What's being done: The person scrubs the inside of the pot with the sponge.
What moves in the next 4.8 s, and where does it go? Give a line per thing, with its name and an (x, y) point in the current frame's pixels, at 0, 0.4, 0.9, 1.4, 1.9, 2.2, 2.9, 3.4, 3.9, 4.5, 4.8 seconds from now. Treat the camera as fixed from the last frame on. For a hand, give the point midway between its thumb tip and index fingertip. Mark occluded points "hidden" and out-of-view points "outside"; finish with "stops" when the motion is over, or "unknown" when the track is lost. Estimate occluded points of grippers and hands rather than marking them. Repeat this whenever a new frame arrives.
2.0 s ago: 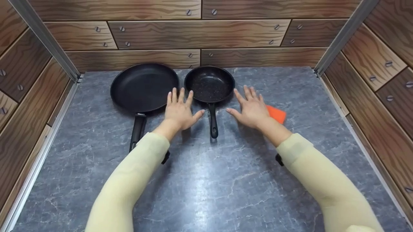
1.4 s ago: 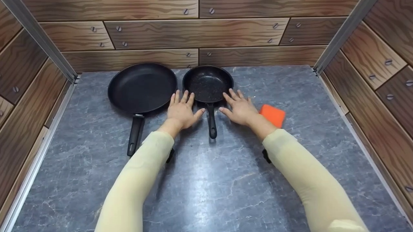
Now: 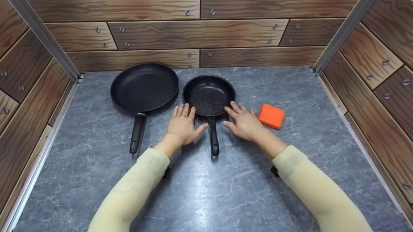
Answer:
small black speckled frying pan: (209, 97) (209, 101) (209, 107) (209, 112) (209, 115) stops
left hand: (207, 119) (207, 123) (206, 130) (207, 135) unknown

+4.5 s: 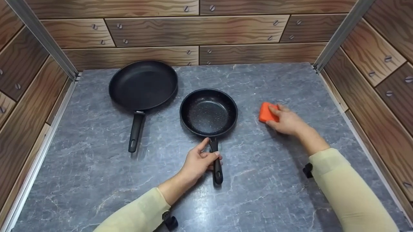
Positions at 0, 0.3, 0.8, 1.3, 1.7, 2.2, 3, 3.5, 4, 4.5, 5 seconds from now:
orange sponge: (270, 113) (270, 114) (270, 114) (269, 111) (249, 108) (234, 113) (227, 120) (223, 124) (219, 126) (215, 127) (209, 127)
right hand: (272, 116) (272, 117) (273, 118) (271, 116) (253, 113) (236, 119) (229, 126) (225, 130) (222, 131) (219, 131) (213, 131)

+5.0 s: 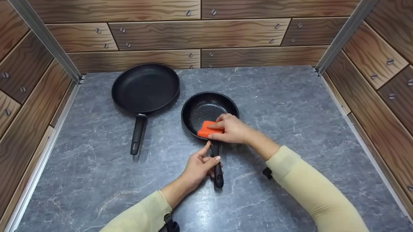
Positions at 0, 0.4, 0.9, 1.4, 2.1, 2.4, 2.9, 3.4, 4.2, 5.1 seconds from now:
orange sponge: (210, 130) (204, 128) (197, 126) (193, 122) (191, 118) (190, 116) (190, 112) (195, 109) (191, 107) (198, 101)
right hand: (215, 134) (209, 133) (203, 130) (198, 125) (196, 121) (195, 120) (196, 112) (199, 118) (198, 115) (205, 109)

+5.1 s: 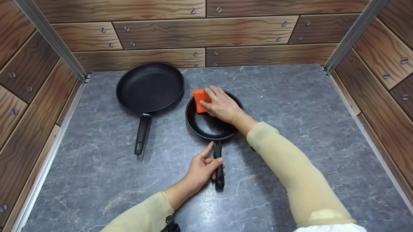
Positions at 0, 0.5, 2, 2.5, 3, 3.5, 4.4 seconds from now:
orange sponge: (202, 101) (208, 98) (228, 100) (232, 105) (232, 110) (234, 114) (233, 120)
right hand: (210, 109) (216, 106) (240, 110) (242, 115) (241, 119) (241, 124) (239, 129)

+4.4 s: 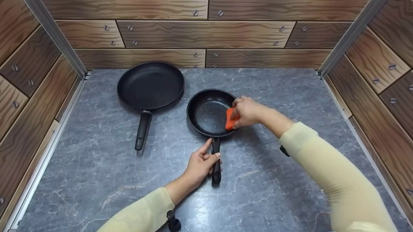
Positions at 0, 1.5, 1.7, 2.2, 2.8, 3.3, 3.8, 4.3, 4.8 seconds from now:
orange sponge: (232, 119) (218, 127) (214, 127) (206, 124) (200, 117) (198, 114) (200, 110) (206, 107) (213, 107)
right hand: (237, 127) (223, 133) (219, 133) (210, 130) (204, 123) (203, 121) (204, 118) (210, 115) (216, 115)

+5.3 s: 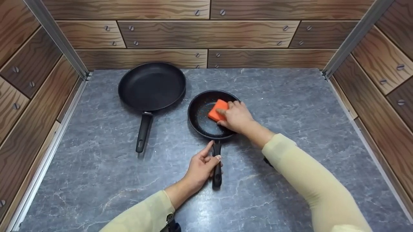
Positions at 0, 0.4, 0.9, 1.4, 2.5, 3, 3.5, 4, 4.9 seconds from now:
orange sponge: (219, 111) (219, 116) (217, 122) (214, 124) (206, 120) (205, 115) (208, 112) (215, 109) (221, 112)
right hand: (223, 119) (223, 124) (221, 130) (219, 132) (210, 128) (209, 123) (213, 119) (218, 117) (224, 120)

